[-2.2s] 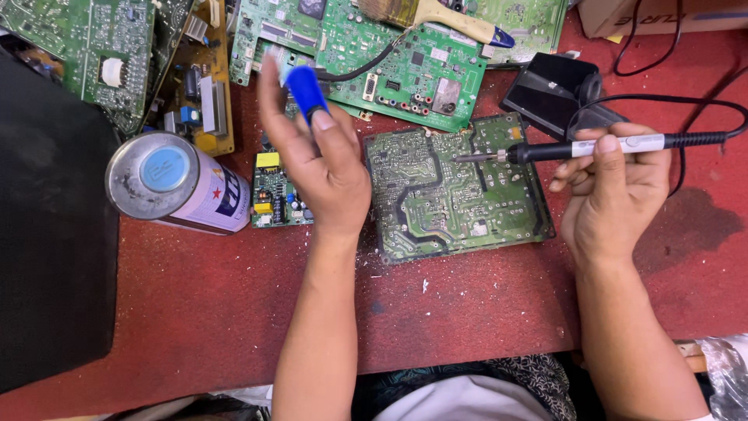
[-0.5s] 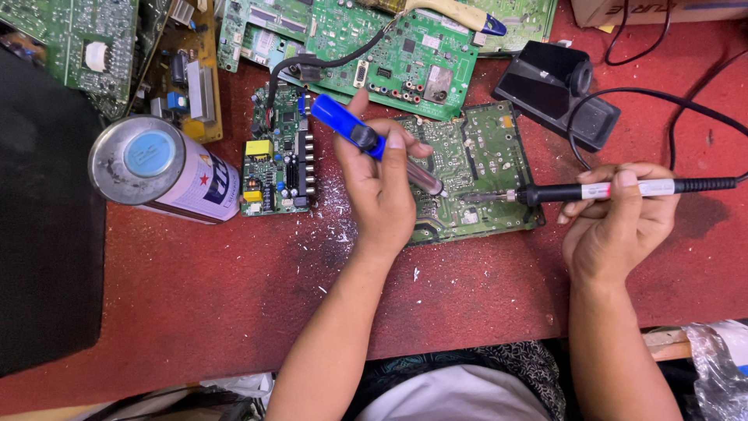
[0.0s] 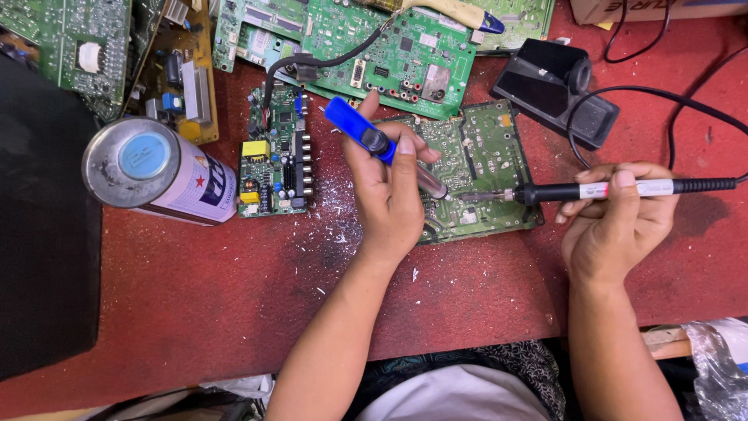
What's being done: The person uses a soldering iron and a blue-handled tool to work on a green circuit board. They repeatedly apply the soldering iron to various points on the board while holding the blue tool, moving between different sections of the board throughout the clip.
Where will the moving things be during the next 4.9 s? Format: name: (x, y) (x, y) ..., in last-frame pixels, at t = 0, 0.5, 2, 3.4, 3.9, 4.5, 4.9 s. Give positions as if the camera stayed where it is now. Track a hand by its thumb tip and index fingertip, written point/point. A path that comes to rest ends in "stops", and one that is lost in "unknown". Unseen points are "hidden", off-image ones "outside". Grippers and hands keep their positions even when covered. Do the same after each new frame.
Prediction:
soldering iron with black and white handle: (584, 192) (584, 198) (578, 213) (567, 206) (570, 209) (590, 196) (658, 191)
blue desoldering pump: (385, 147) (386, 149) (392, 150) (387, 148) (385, 149) (394, 151) (541, 176)
left hand: (404, 141)/(371, 100) (406, 143)/(375, 101) (413, 144)/(382, 101) (408, 141)/(378, 101) (405, 142)/(375, 103) (416, 145)/(382, 105) (540, 193)/(552, 137)
right hand: (626, 171)/(626, 175) (622, 180)/(631, 177) (619, 203)/(636, 200) (592, 191)/(612, 180) (597, 196)/(617, 184) (632, 180)/(641, 175) (719, 180)/(715, 175)

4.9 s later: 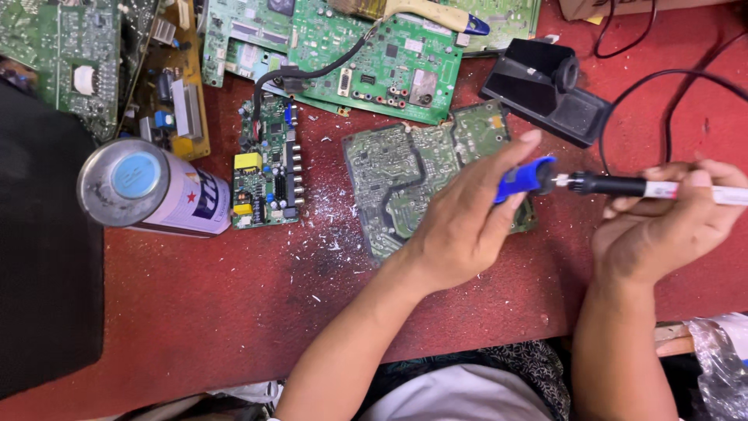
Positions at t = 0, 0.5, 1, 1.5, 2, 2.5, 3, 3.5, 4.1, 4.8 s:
soldering iron with black and white handle: (645, 188) (602, 193) (593, 194) (592, 194) (580, 203) (573, 209) (571, 210) (564, 217) (554, 230) (547, 237)
blue desoldering pump: (518, 181) (305, 182) (303, 142) (309, 149) (378, 152) (381, 153) (382, 154) (383, 154) (385, 154) (373, 155)
left hand: (519, 199)/(526, 143) (283, 179)/(346, 186) (306, 131)/(211, 91) (339, 141)/(288, 94) (402, 148)/(378, 107) (407, 150)/(380, 112) (408, 153)/(382, 110) (410, 151)/(384, 111) (412, 153)/(389, 111) (400, 152)/(374, 114)
right hand: (706, 176)/(702, 170) (652, 175)/(655, 174) (639, 175)/(644, 171) (635, 174)/(643, 172) (622, 186)/(633, 183) (613, 197)/(623, 194) (609, 196)/(620, 194) (599, 207)/(615, 201) (578, 222)/(599, 215) (564, 235)/(589, 222)

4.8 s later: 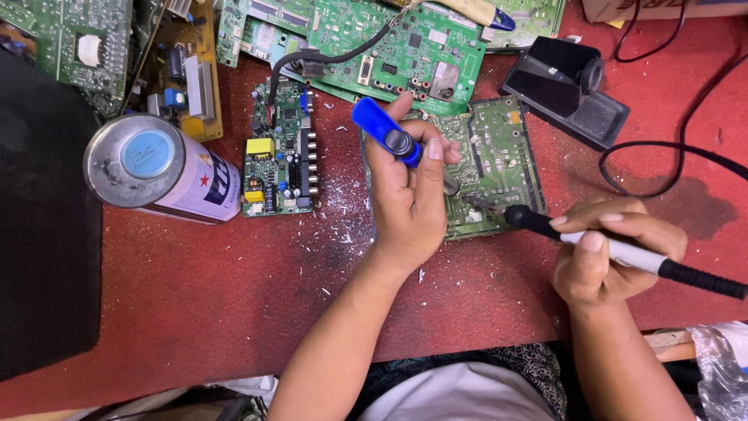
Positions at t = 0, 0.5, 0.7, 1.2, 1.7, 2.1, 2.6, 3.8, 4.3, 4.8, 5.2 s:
soldering iron with black and white handle: (577, 239) (572, 244) (573, 241) (584, 219) (662, 195) (622, 201) (608, 203) (600, 196) (597, 196) stops
blue desoldering pump: (404, 146) (399, 148) (400, 148) (410, 151) (487, 172) (370, 152) (328, 142) (405, 157) (419, 161) stops
left hand: (433, 144)/(408, 102) (427, 145)/(399, 100) (428, 145)/(400, 100) (439, 149)/(413, 104) (507, 188)/(504, 134) (394, 174)/(402, 120) (331, 135)/(253, 81) (433, 157)/(414, 113) (449, 161)/(426, 114) (444, 156)/(425, 110) (446, 160)/(424, 118)
right hand: (598, 238)/(622, 226) (587, 244)/(609, 233) (592, 242)/(615, 227) (622, 209)/(641, 200) (725, 190)/(729, 178) (678, 186)/(686, 183) (657, 186)/(666, 184) (639, 174)/(651, 170) (633, 176)/(648, 166) (631, 174)/(645, 162) (632, 166)/(647, 156)

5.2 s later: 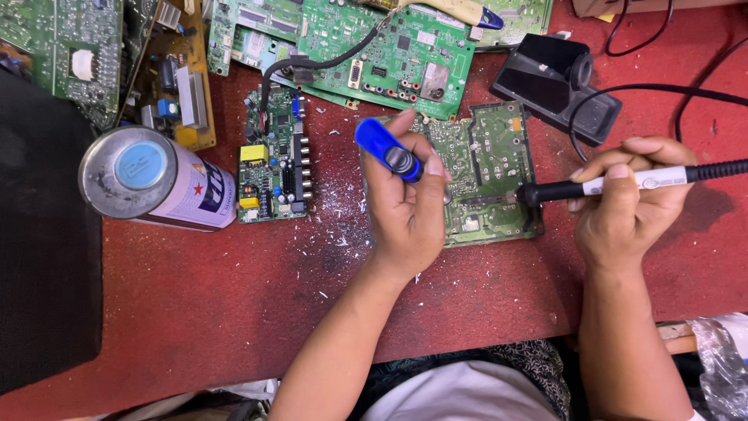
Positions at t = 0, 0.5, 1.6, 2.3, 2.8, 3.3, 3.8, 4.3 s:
soldering iron with black and white handle: (587, 188) (592, 191) (591, 189) (591, 181) (592, 182) (595, 182) (593, 188) (587, 220)
blue desoldering pump: (402, 163) (417, 168) (419, 171) (422, 173) (424, 170) stops
left hand: (433, 163)/(410, 121) (445, 169)/(424, 122) (447, 171)/(426, 123) (453, 173)/(433, 127) stops
right hand: (621, 162)/(635, 151) (625, 168)/(640, 160) (625, 162)/(641, 156) (618, 155)/(636, 144) (619, 156)/(635, 151) (625, 157)/(640, 153) (627, 162)/(641, 157) (617, 202)/(644, 194)

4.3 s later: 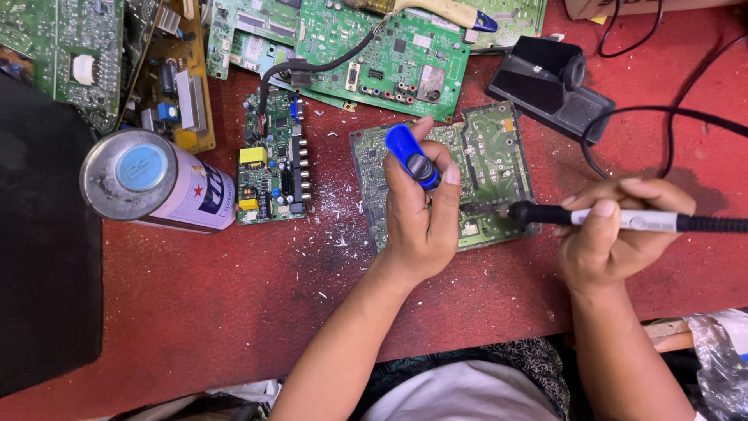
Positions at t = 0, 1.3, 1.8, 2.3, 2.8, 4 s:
soldering iron with black and white handle: (580, 218) (607, 192) (623, 189) (608, 196) (594, 200) (600, 202)
blue desoldering pump: (422, 168) (340, 178) (305, 155) (393, 161) (412, 172) (413, 171)
left hand: (449, 172)/(428, 126) (359, 181)/(375, 155) (313, 144)/(248, 105) (412, 162)/(401, 121) (437, 171)/(430, 134) (436, 169)/(431, 132)
right hand: (609, 199)/(635, 191) (654, 172)/(662, 172) (675, 171)/(683, 170) (659, 176)/(665, 173) (636, 180)/(646, 177) (647, 182)/(656, 180)

